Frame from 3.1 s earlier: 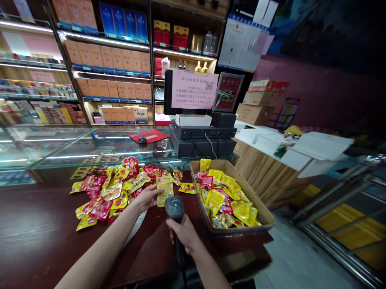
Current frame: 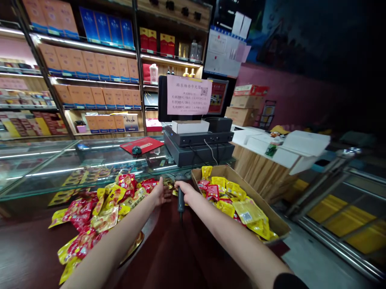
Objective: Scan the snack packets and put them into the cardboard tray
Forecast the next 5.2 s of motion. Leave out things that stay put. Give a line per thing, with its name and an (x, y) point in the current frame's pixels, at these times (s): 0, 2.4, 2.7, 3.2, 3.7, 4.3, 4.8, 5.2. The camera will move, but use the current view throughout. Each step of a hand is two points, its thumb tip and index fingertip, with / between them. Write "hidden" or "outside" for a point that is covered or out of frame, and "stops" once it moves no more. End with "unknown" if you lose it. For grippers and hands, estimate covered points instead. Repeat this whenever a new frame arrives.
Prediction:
handheld barcode scanner: (181, 195) (208, 257) (237, 223) (267, 193) (215, 204) (192, 206) (194, 227) (198, 249)
gold foil snack packet: (169, 186) (180, 246) (211, 218) (246, 196) hidden hidden hidden hidden
small yellow snack packet: (193, 203) (193, 203) (193, 203) (193, 203) (193, 203) (184, 203) (180, 213) (169, 214)
left hand: (162, 177)/(172, 186) (169, 222)/(172, 232) (187, 186)/(205, 200) (214, 162)/(219, 176) (174, 172)/(186, 182) (170, 187)/(180, 194) (178, 211)/(173, 208) (173, 213)/(165, 207)
right hand: (175, 188)/(177, 186) (196, 250)/(195, 242) (225, 216)/(226, 213) (258, 184)/(259, 184) (206, 198)/(207, 196) (184, 202)/(185, 199) (187, 216)/(187, 213) (186, 245)/(187, 239)

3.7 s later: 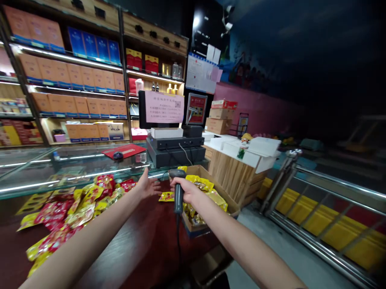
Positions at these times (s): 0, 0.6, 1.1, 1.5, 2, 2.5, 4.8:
handheld barcode scanner: (179, 189) (165, 198) (163, 212) (163, 225) (151, 243) (160, 232) hidden
small yellow snack packet: (167, 197) (159, 197) (153, 203) (142, 204) (144, 203) (145, 205) hidden
left hand: (148, 168)/(160, 178) (147, 183)/(157, 190) (152, 201)/(149, 202) (146, 202)/(140, 199) (148, 198)/(144, 198) (151, 201)/(147, 202) (101, 224)/(91, 208)
right hand: (172, 185)/(173, 183) (158, 195)/(159, 192) (158, 203)/(158, 201) (153, 223)/(155, 219) (142, 252)/(143, 255) (151, 235)/(151, 231) unknown

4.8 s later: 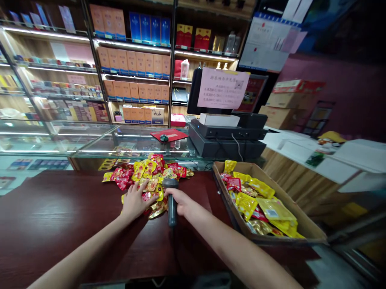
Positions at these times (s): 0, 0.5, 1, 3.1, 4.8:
handheld barcode scanner: hidden (214, 207) (215, 211) (272, 176) (198, 219)
gold foil snack packet: hidden hidden (185, 180) (250, 169) hidden
left hand: (156, 197)/(148, 181) (199, 198)/(188, 184) (190, 178)/(186, 184) (229, 140)/(232, 160) (182, 209)/(177, 207)

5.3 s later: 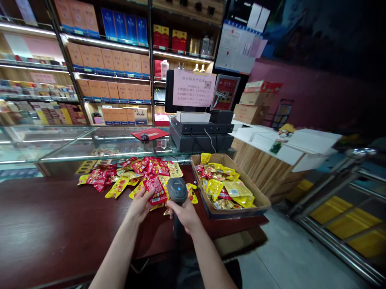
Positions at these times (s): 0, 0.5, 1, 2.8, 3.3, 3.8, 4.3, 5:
handheld barcode scanner: (177, 201) (177, 198) (177, 198) (226, 206) (195, 214) (195, 216) (188, 191) (179, 167)
red snack packet: (156, 190) (168, 167) hidden hidden (223, 195) stops
gold and orange foil snack packet: (170, 207) (170, 207) (170, 207) (170, 207) (176, 206) (175, 206) (172, 173) (174, 159)
left hand: (157, 188)/(155, 186) (169, 169)/(164, 167) unknown
right hand: (167, 201)/(168, 203) (168, 198)/(171, 200) (168, 197)/(171, 200) (212, 201)/(209, 196) (187, 209)/(187, 205) (187, 207)/(187, 203) (178, 189)/(179, 191) (171, 167)/(172, 170)

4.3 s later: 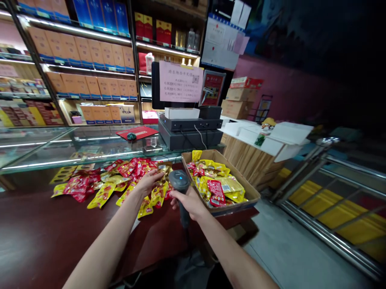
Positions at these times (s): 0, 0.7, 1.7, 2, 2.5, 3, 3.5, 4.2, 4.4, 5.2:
handheld barcode scanner: (180, 193) (170, 168) (171, 164) (178, 166) (199, 167) (236, 166) (183, 173) (173, 193) (168, 192) (160, 182)
gold and orange foil snack packet: (163, 173) (164, 157) (162, 158) (167, 165) (184, 161) hidden hidden hidden hidden hidden
small yellow snack packet: hidden hidden hidden hidden hidden hidden (160, 189) (158, 181) (155, 181) (151, 158)
left hand: (165, 174)/(164, 173) (161, 160)/(163, 156) (160, 159)/(162, 156) (160, 156)/(164, 157) (177, 149)/(191, 155) (201, 140)/(209, 148) (147, 151)/(159, 158) (164, 190)/(156, 192) (160, 192)/(158, 191) (151, 163)/(154, 163)
right hand: (170, 192)/(171, 193) (161, 168)/(162, 171) (163, 163)/(164, 163) (172, 160)/(174, 158) (195, 157)/(196, 157) (232, 156)/(233, 156) (178, 164)/(180, 163) (167, 183)/(169, 182) (164, 182)/(165, 181) (151, 180)/(154, 185)

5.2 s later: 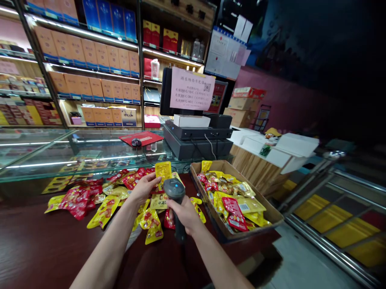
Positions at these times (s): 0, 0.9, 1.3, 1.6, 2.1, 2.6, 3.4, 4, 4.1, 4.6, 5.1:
handheld barcode scanner: (176, 202) (171, 201) (186, 191) (194, 193) (246, 185) (243, 190) (188, 200) (188, 199) (187, 198) (189, 196) (179, 206)
small yellow snack packet: (163, 173) (161, 170) (169, 177) (180, 180) (236, 174) (229, 188) stops
pale yellow snack packet with red logo: (159, 201) (159, 201) (159, 201) (159, 201) (159, 201) (159, 201) (169, 201) (165, 193) (166, 190) (164, 177) (163, 175)
left hand: (163, 178)/(164, 176) (160, 174)/(161, 170) (165, 177)/(167, 174) (162, 169)/(175, 174) (213, 156)/(221, 165) (195, 162)/(198, 170) (170, 191)/(166, 199) (170, 194)/(168, 198) (171, 192)/(170, 195) (166, 176)/(165, 172) (165, 175)/(165, 170)
right hand: (165, 200)/(169, 207) (160, 202)/(163, 208) (177, 184)/(178, 182) (188, 183)/(188, 180) (240, 174)/(236, 174) (237, 180)/(234, 178) (180, 195)/(180, 192) (182, 193)/(181, 187) (180, 193)/(179, 187) (178, 196)/(177, 191) (169, 206)/(172, 214)

